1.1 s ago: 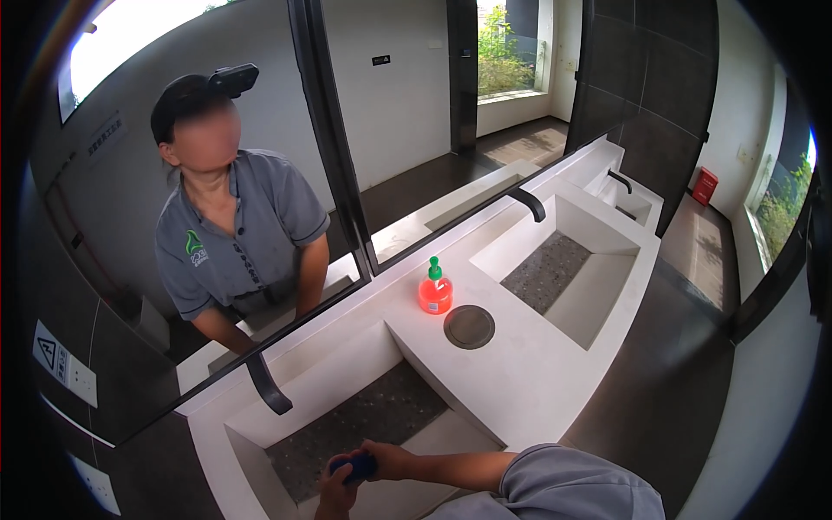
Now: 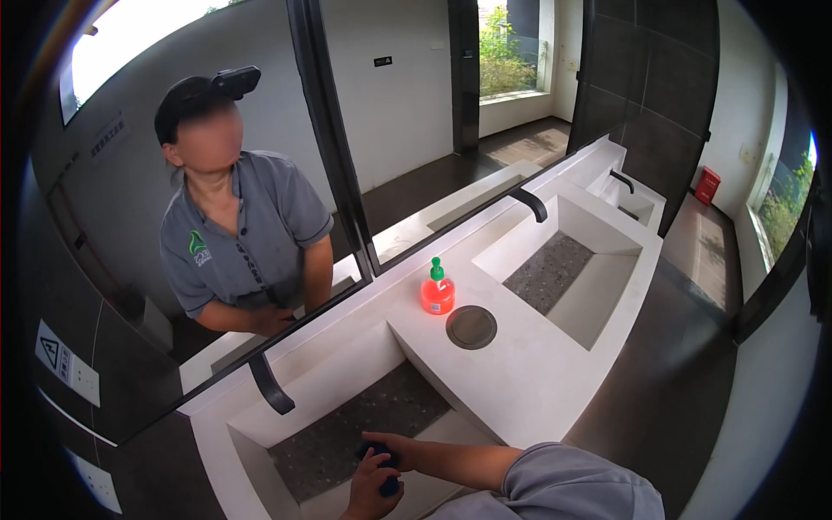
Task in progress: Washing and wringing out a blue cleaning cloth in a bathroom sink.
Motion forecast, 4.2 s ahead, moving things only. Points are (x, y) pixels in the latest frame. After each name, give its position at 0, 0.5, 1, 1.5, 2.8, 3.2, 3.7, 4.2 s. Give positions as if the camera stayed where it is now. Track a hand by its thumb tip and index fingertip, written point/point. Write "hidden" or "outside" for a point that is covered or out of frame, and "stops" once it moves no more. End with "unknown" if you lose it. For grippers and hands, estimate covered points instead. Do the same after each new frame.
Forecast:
blue cleaning cloth: (382, 464) (372, 461) (355, 439) (356, 437) (362, 435) (355, 437) (343, 473) (344, 481)
left hand: (403, 485)/(399, 476) (396, 481)/(387, 473) (362, 466)/(347, 454) (353, 458)/(338, 447) (351, 459)/(342, 448) (316, 450)/(329, 446) (317, 448)/(327, 445) (348, 464)/(347, 465)
right hand: (364, 430)/(367, 452) (366, 436)/(345, 438) (356, 415)/(349, 404) (358, 410)/(354, 401) (365, 408)/(355, 400) (357, 411)/(355, 396) (334, 478)/(332, 468) outside/(348, 519)

